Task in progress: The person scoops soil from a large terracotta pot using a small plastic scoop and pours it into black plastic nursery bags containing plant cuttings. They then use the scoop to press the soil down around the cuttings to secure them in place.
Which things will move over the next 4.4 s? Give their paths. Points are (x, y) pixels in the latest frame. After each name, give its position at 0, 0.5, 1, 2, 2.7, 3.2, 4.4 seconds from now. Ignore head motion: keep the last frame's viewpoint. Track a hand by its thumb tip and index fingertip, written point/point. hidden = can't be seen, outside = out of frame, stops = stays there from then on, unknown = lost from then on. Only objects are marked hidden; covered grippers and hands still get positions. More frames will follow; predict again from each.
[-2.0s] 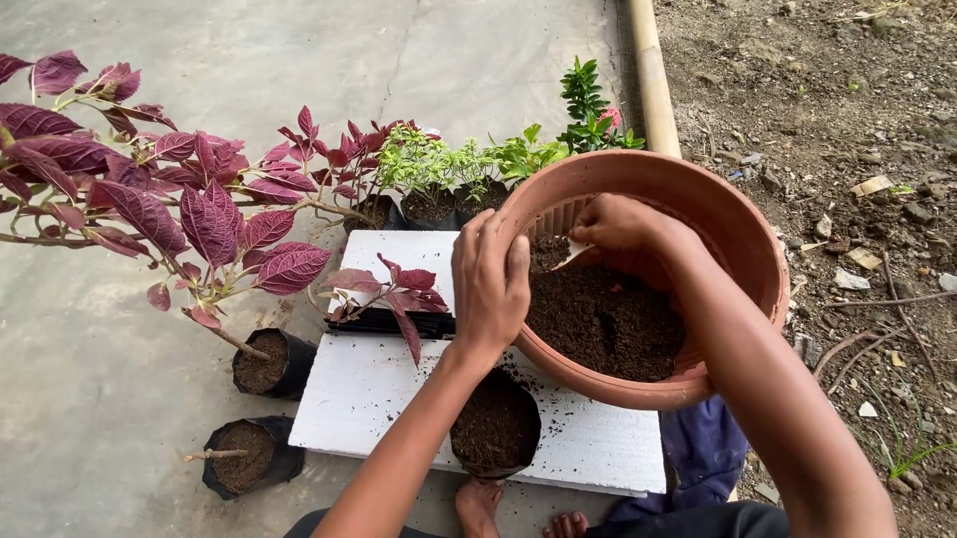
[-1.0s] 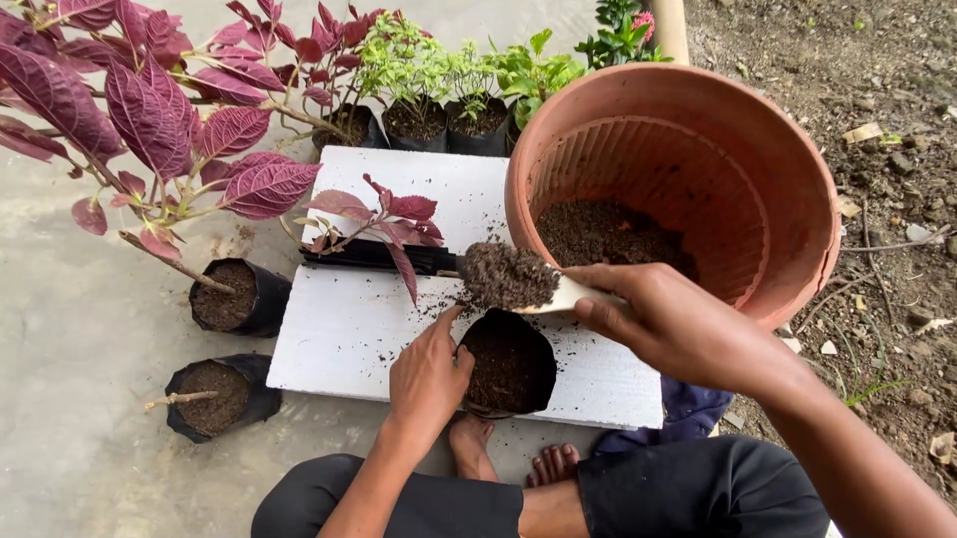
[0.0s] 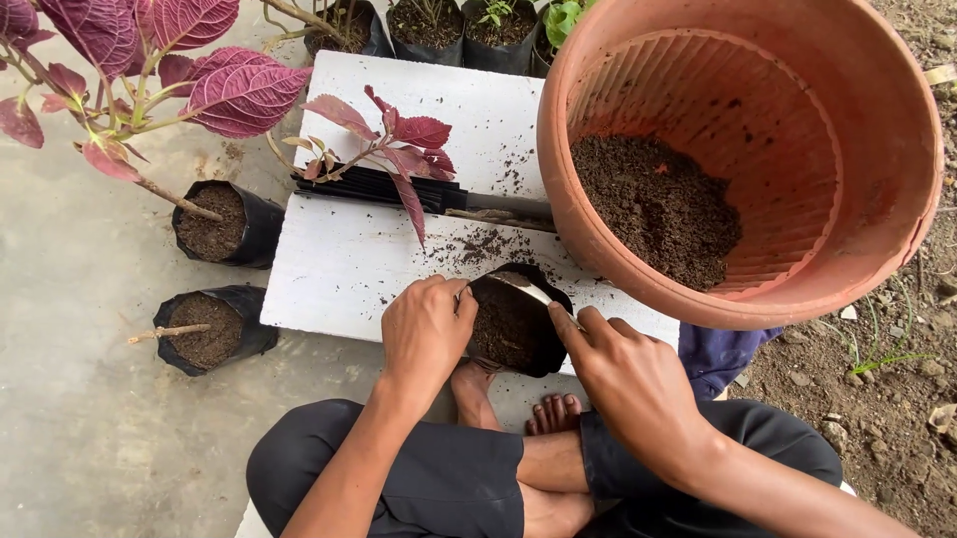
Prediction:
cream plastic scoop: (538, 296) (541, 320) (719, 231) (609, 197) (622, 172) stops
left hand: (461, 296)/(457, 290) (463, 302)/(461, 288) (510, 270)/(504, 229) (620, 280)/(588, 183) (616, 279)/(583, 187) stops
right hand: (597, 358)/(565, 293) (602, 369)/(566, 318) (768, 271)/(761, 202) (645, 183)/(651, 197) (649, 158)/(659, 175) (646, 157)/(662, 178) (649, 164)/(641, 173)

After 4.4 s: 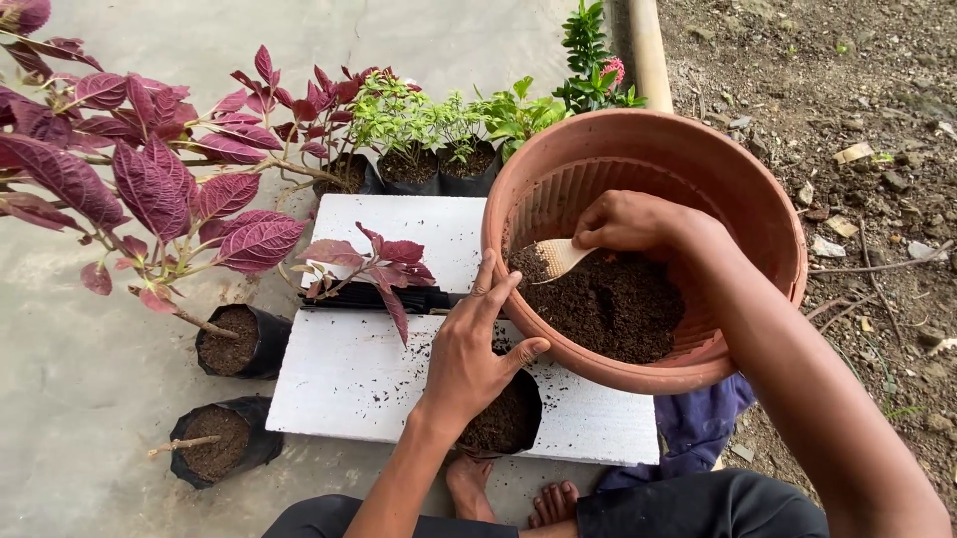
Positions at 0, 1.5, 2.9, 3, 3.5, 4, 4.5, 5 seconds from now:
cream plastic scoop: (567, 254) (519, 361) (512, 399) (512, 401) (630, 277) (584, 259) (577, 290) (575, 260)
left hand: (552, 340)/(519, 271) (451, 380)/(444, 357) (449, 378)/(447, 371) (448, 377)/(445, 372) (510, 332)/(476, 280) (568, 352)/(551, 297) stops
right hand: (578, 243)/(578, 250) (588, 409)/(542, 355) (555, 416)/(526, 377) (555, 415)/(528, 377) (657, 292)/(669, 264) (579, 266)/(593, 263) (568, 284)/(601, 294) (570, 259)/(609, 263)

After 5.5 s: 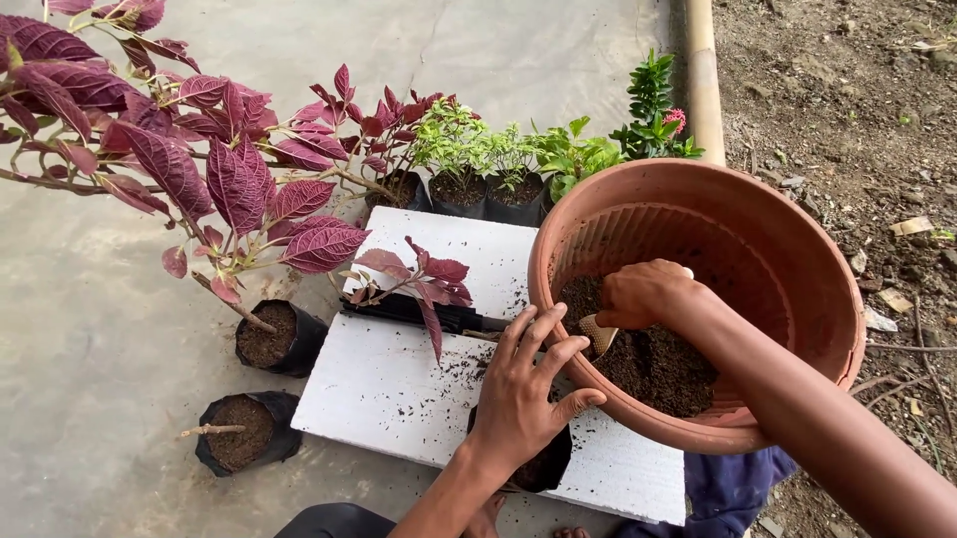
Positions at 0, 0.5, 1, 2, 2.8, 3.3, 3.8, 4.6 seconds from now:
cream plastic scoop: (603, 329) (601, 288) (598, 326) (665, 296) (553, 405) (546, 412) (561, 425) (554, 406)
left hand: (603, 395)/(583, 339) (603, 394)/(583, 338) (602, 393)/(584, 339) (508, 412)/(487, 365) (478, 402)/(469, 389) (475, 396)/(464, 404) stops
right hand: (599, 321)/(629, 320) (622, 288)/(643, 295) (601, 314)/(613, 312) (704, 308)/(675, 303) (607, 448)/(576, 392) (586, 431)/(570, 394) (590, 441)/(597, 398) (592, 426)/(593, 415)

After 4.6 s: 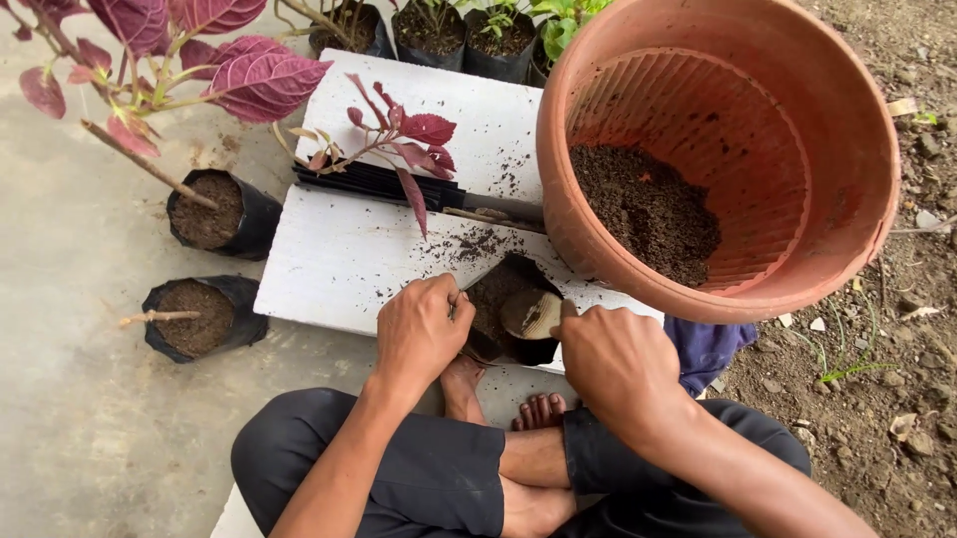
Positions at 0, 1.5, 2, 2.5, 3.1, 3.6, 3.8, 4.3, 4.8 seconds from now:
cream plastic scoop: (546, 315) (543, 332) (686, 187) (645, 231) stops
bare woody stem cutting: (492, 218) (492, 218) (492, 218) (492, 218) (494, 229) (458, 268) (466, 291) (530, 276) (539, 286)
left hand: (457, 301)/(448, 319) (452, 300)/(441, 318) (458, 292)/(440, 307) (453, 281)/(454, 291) (438, 295)/(460, 284) (452, 283)/(467, 237) (479, 304)/(487, 290) (532, 331)/(520, 265) (473, 331)/(468, 274)
right hand: (587, 336)/(585, 324) (570, 357)/(573, 312) (752, 214)/(735, 174) (496, 292)/(479, 279) (515, 227)/(511, 221) (533, 338)/(536, 332) (509, 344)/(519, 305) (513, 315)/(524, 315) (514, 310)/(517, 296)

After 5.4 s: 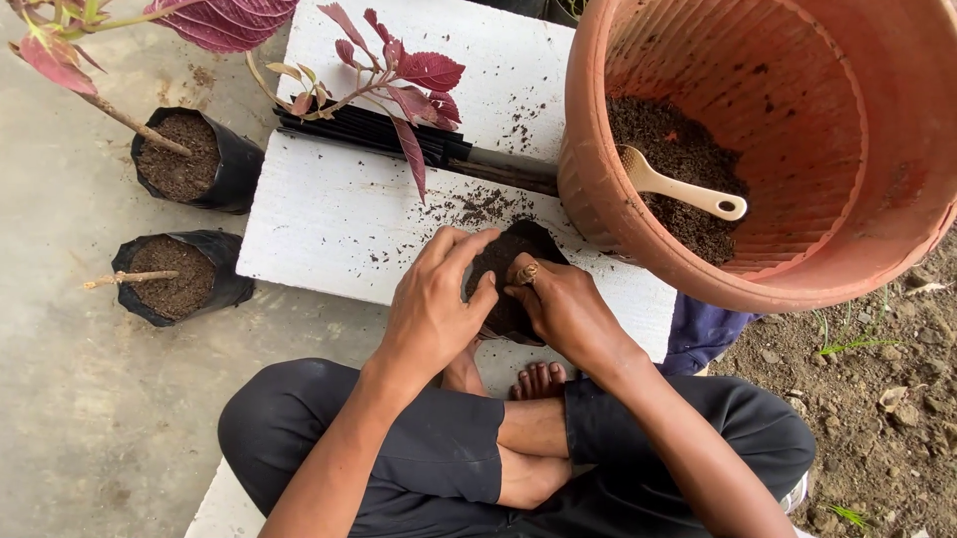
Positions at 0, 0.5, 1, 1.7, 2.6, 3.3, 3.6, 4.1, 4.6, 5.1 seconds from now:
cream plastic scoop: (673, 188) (673, 188) (673, 188) (642, 191) hidden (614, 191) (613, 159) (614, 141) (617, 165) (626, 179)
bare woody stem cutting: (525, 273) (528, 282) (520, 281) (518, 305) stops
left hand: (486, 276)/(494, 235) (531, 286)/(529, 274) (523, 287)/(527, 273) (680, 167)/(715, 150) (673, 76)/(671, 57) (660, 79)/(655, 74) (657, 75)/(658, 72) (676, 64)/(666, 41) (689, 51)/(668, 43) (672, 57)/(676, 38)
right hand: (517, 290)/(517, 288) (530, 298)/(522, 302) (524, 295)/(530, 297) (697, 178)/(718, 127) (662, 110)/(671, 128) (675, 173)/(679, 191) (669, 133)/(673, 153) (665, 125)/(652, 146) (666, 147)/(677, 177) (673, 170)/(680, 196)

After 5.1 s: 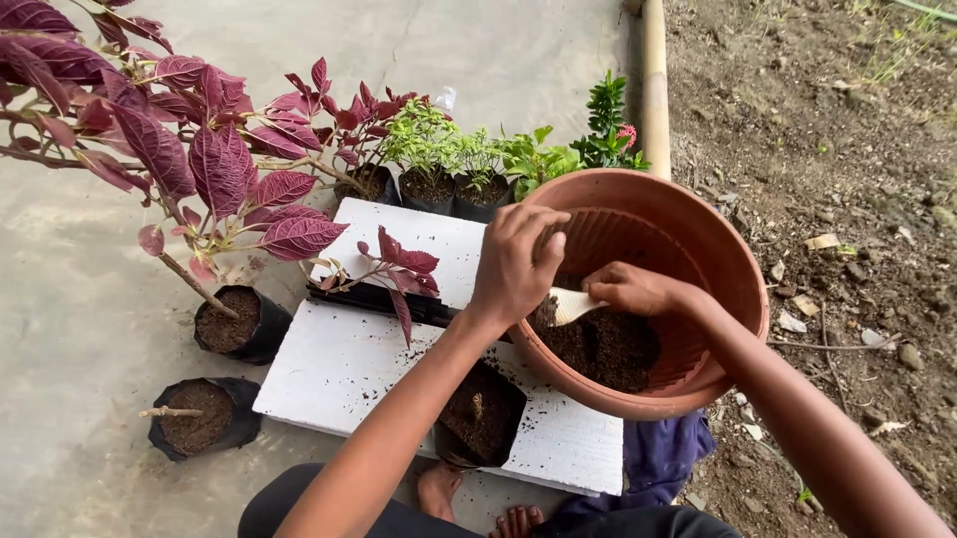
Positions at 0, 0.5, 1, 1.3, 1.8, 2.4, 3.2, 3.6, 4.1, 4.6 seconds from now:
cream plastic scoop: (577, 303) (618, 280) (559, 362) (543, 379) (533, 390) (520, 383) (511, 364) (499, 377) (507, 368) (491, 371)
bare woody stem cutting: (477, 405) (477, 405) (477, 405) (477, 405) (477, 405) (481, 376) (470, 370) stops
left hand: (562, 232)/(569, 221) (465, 375)/(468, 348) (485, 397)/(478, 362) (489, 409)/(480, 371) (489, 398)/(478, 371) (484, 389)/(477, 376) (466, 349)/(479, 332) (462, 348)/(478, 333) (454, 349)/(468, 331) (455, 346)/(470, 325)
right hand: (596, 296)/(606, 314) (652, 283)/(631, 297) (584, 391)/(553, 349) (567, 419)/(551, 372) (558, 436)/(549, 382) (562, 424)/(540, 379) (565, 409)/(528, 356) (558, 417)/(517, 366) (558, 422)/(532, 363) (548, 418)/(518, 370)

